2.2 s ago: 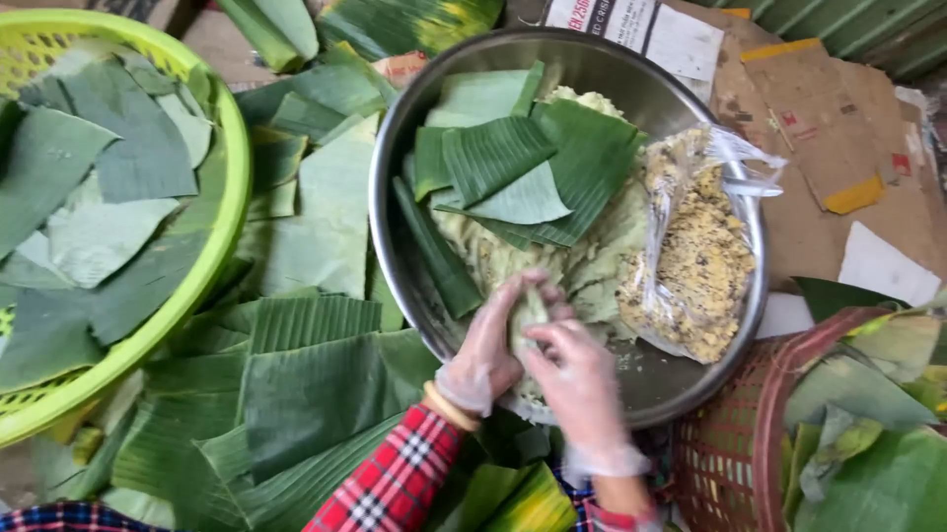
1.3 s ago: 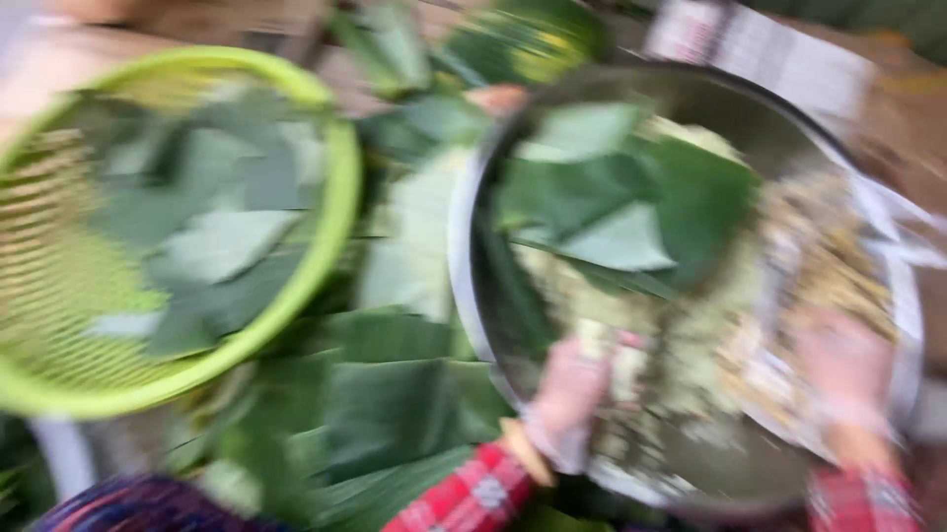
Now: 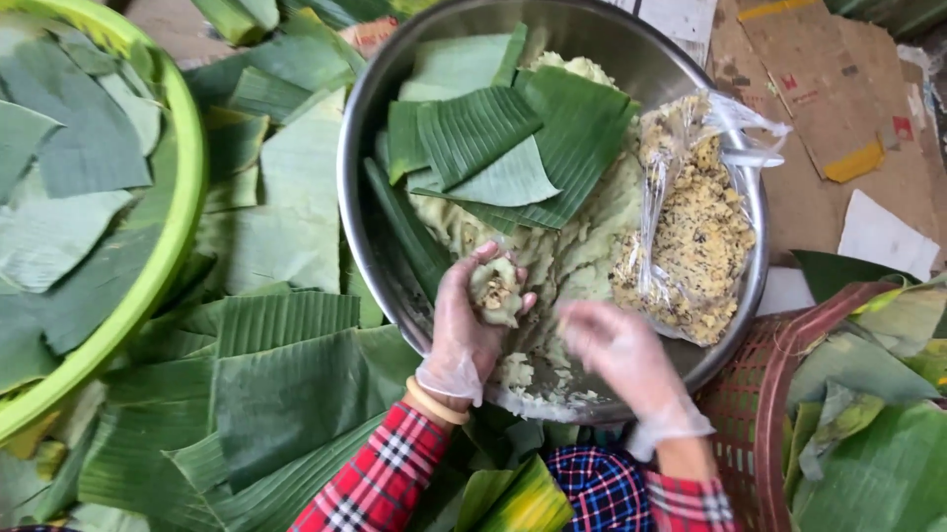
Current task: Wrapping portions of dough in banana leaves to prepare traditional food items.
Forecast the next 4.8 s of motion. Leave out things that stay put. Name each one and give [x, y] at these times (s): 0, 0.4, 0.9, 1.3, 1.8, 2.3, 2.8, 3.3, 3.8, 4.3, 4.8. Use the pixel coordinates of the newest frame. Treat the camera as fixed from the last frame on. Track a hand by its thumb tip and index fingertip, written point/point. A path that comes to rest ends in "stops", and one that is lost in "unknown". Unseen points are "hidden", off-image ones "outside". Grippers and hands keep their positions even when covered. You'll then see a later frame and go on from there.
pale green dough portion: [497, 291] [498, 288] [511, 283] [502, 299] [499, 285] [512, 314] [526, 345] [298, 436] [308, 518] outside outside
broad dark banana leaf wrapper: [308, 399] [308, 399] [308, 399] [308, 399] [308, 399] [308, 399] [302, 393] [236, 462] outside outside outside
left hand: [475, 246]/[494, 242] [475, 253]/[494, 245] [503, 279]/[517, 240] [503, 268]/[525, 246] [498, 273]/[493, 254] [517, 319]/[533, 252] [290, 404]/[223, 323] [218, 426]/[273, 396] outside/[290, 471] outside [273, 525]/outside
right hand: [562, 330]/[556, 310] [530, 367]/[522, 357] [499, 292]/[538, 242] [492, 322]/[516, 262] [502, 315]/[501, 299] [534, 318]/[530, 297] [528, 326]/[547, 284] [288, 429]/[287, 389] [307, 511]/[284, 480] outside outside/[469, 517]

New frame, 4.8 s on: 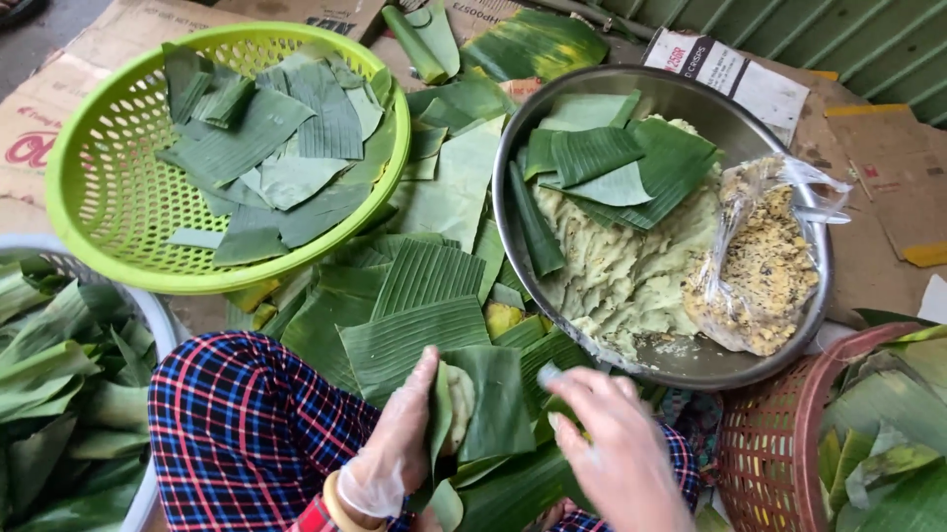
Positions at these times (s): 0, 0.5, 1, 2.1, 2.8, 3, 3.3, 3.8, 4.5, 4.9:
broad dark banana leaf wrapper: [481, 406] [482, 394] [478, 402] [446, 426] hidden hidden hidden hidden hidden hidden
small dark banana leaf scrap: hidden [569, 437] [569, 437] [569, 437] [575, 440] [584, 460] [591, 463] [592, 464] [560, 438] [557, 438]
left hand: [425, 340]/[467, 405] [429, 354]/[464, 384] [451, 353]/[475, 378] [449, 372]/[466, 356] [157, 368]/[174, 327] [382, 379]/[381, 363] [411, 350]/[409, 352] [475, 447]/[467, 455] [570, 292]/[633, 244] [467, 399]/[466, 346]
right hand: [553, 429]/[546, 383] [464, 460]/[457, 439] [650, 389]/[661, 334] [428, 452]/[429, 403] [503, 470]/[494, 432] [511, 488]/[507, 461] [514, 490]/[510, 464] [513, 492]/[511, 464] [533, 480]/[542, 451] [577, 470]/[574, 452]

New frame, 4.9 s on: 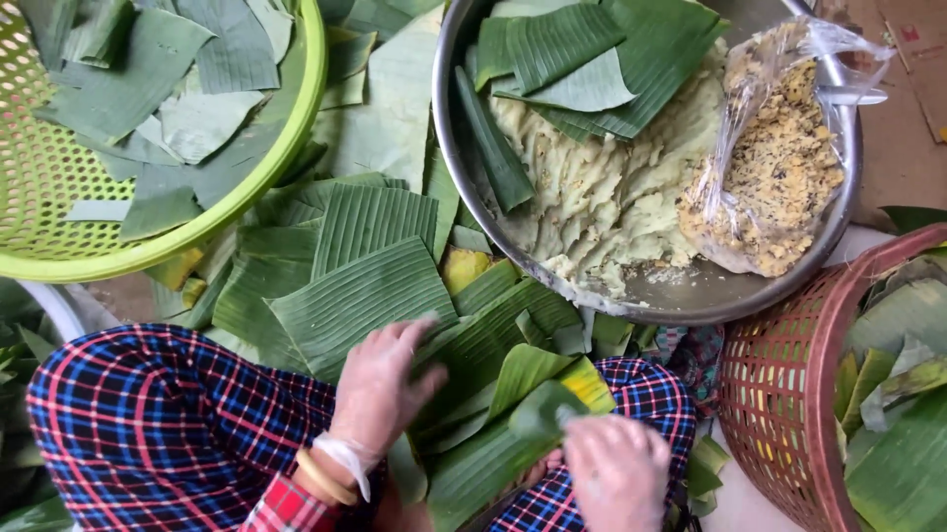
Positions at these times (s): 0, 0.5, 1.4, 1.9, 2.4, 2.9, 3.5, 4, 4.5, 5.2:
dark ribbed banana leaf square: [562, 43] [562, 43] [562, 43] [586, 109] [581, 182] [581, 182] [581, 182] [581, 182] [581, 182] [472, 277]
green banana leaf square: [493, 49] [493, 49] [493, 49] [510, 56] [490, 110] [493, 110] [547, 197] [571, 246] [467, 253] [464, 306]
large ribbed banana leaf piece: [363, 303] [363, 303] [363, 303] [363, 303] [357, 296] [353, 272] stops
long glossy banana leaf piece: [496, 337] [543, 406] [545, 351] stops
left hand: [438, 377]/[432, 317] [459, 531]/[466, 478] [469, 173]/[474, 145] [490, 142]/[524, 61] [331, 266]/[319, 235] [375, 134]/[383, 112] [557, 162]/[569, 155] [543, 224]/[559, 203] [458, 260]/[460, 231] [463, 296]/[478, 259]
right hand: [570, 441]/[566, 423] [500, 502]/[491, 400] [566, 422]/[566, 378] [572, 426]/[567, 379] [572, 376]/[570, 351] [557, 384]/[551, 356] [616, 339]/[656, 269] [593, 264]/[596, 231] [611, 200]/[654, 165] [507, 273]/[510, 266]

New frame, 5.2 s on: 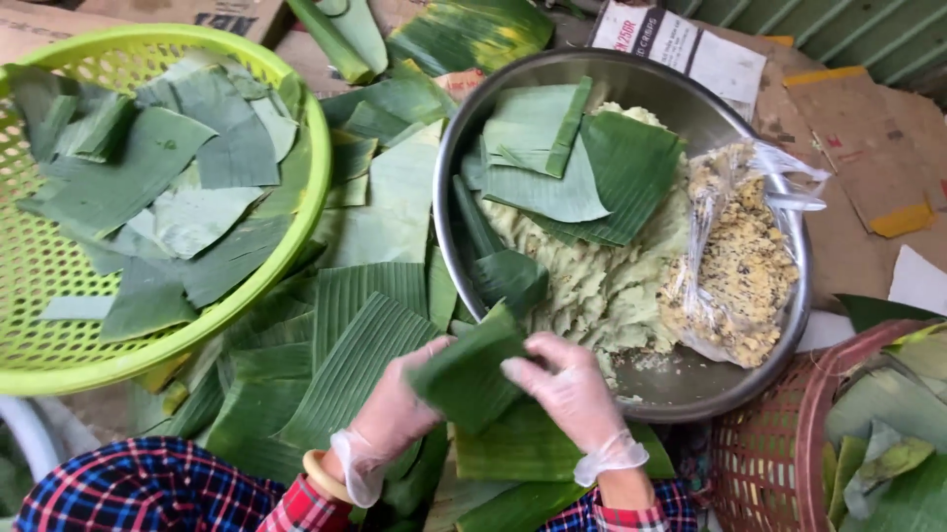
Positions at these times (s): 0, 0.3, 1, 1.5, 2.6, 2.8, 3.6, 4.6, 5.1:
dark ribbed banana leaf square: [471, 369] [487, 383] [508, 440] [497, 420] [503, 442] [484, 410] [469, 389] [457, 372] [422, 341]
green banana leaf square: [462, 396] [508, 435] [515, 457] [520, 474] [473, 483] [471, 463] [458, 458] [448, 429] [431, 398]
left hand: [469, 398]/[481, 361] [430, 382]/[453, 394] [461, 460]/[472, 436] [468, 435]/[478, 406] [465, 477]/[473, 458] [449, 436]/[462, 411] [436, 435]/[445, 388] [421, 401]/[430, 356] [396, 369]/[390, 342]
right hand: [509, 372]/[510, 364] [518, 390]/[521, 385] [527, 439]/[533, 383] [554, 493]/[566, 468] [522, 472]/[542, 441] [509, 483]/[528, 481] [476, 439]/[478, 426] [462, 445]/[468, 416] [453, 435]/[497, 384]

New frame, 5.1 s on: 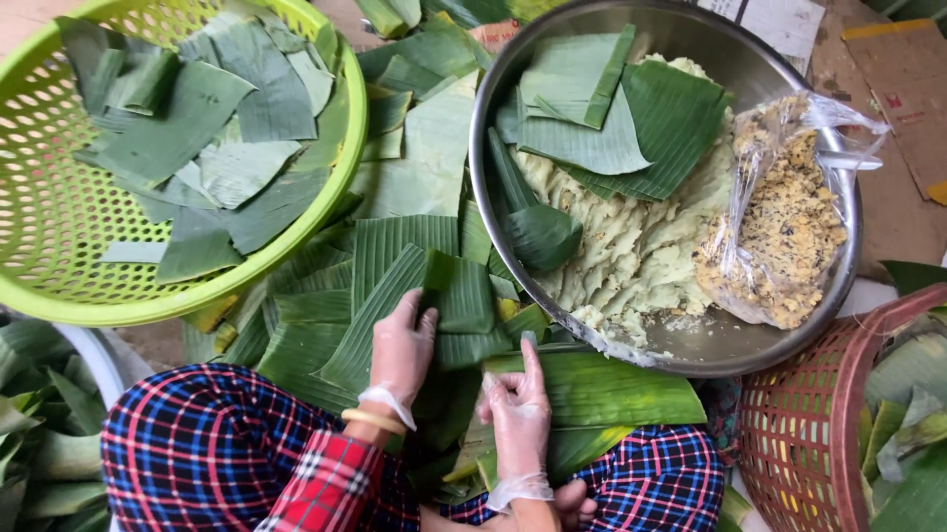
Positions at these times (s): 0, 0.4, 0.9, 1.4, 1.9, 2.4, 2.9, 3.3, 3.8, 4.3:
green banana leaf square: [466, 347] [455, 342] [434, 359] stops
left hand: [434, 318]/[427, 293] [425, 315]/[401, 272] [596, 211]/[620, 182] [563, 191]/[581, 178] [573, 196]/[589, 183] [568, 195]/[584, 180] [518, 346]/[523, 337] [615, 288]/[620, 278] [606, 227]/[605, 219] [608, 236]/[607, 234]
right hand: [487, 383]/[530, 338] [480, 420]/[484, 365] [570, 299]/[567, 304] [584, 318]/[574, 323] [597, 374]/[605, 322] [577, 322]/[582, 333] [603, 323]/[601, 334] [614, 320]/[626, 314] [584, 325]/[585, 330] [614, 311]/[608, 311]

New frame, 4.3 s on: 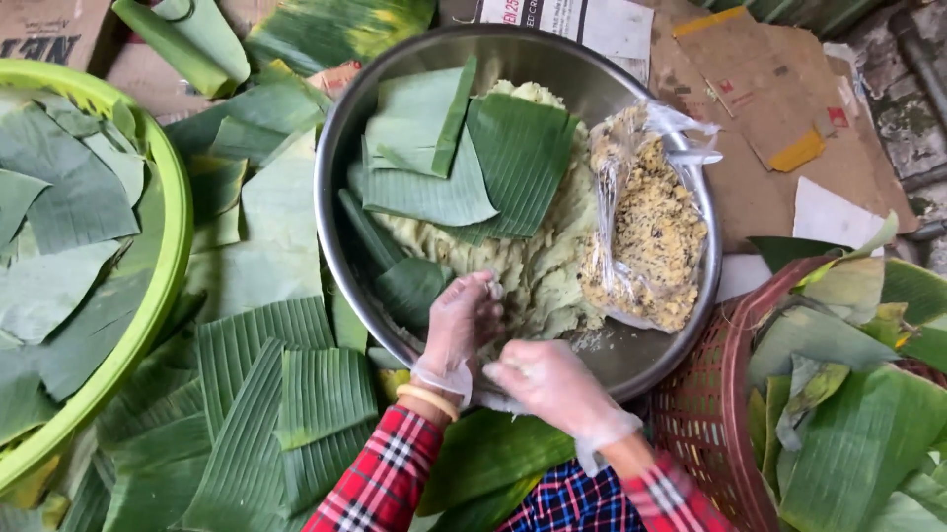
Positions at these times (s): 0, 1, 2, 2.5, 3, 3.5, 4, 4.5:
pale green dough portion: [496, 369] [505, 309] [489, 309] [504, 304] [494, 314] [507, 314] [518, 315] hidden
left hand: [490, 279]/[491, 274] [492, 280]/[508, 272] [495, 287]/[499, 279] [512, 292]/[515, 283] [483, 278]/[506, 275] [504, 304]/[510, 269] [505, 306]/[507, 261] [479, 264]/[507, 260]
right hand: [503, 361]/[501, 359] [509, 352]/[504, 311] [645, 252]/[651, 249] [639, 245]/[639, 242] [497, 321]/[489, 308] [517, 297]/[544, 259] [516, 322]/[540, 258] [499, 317]/[497, 273]

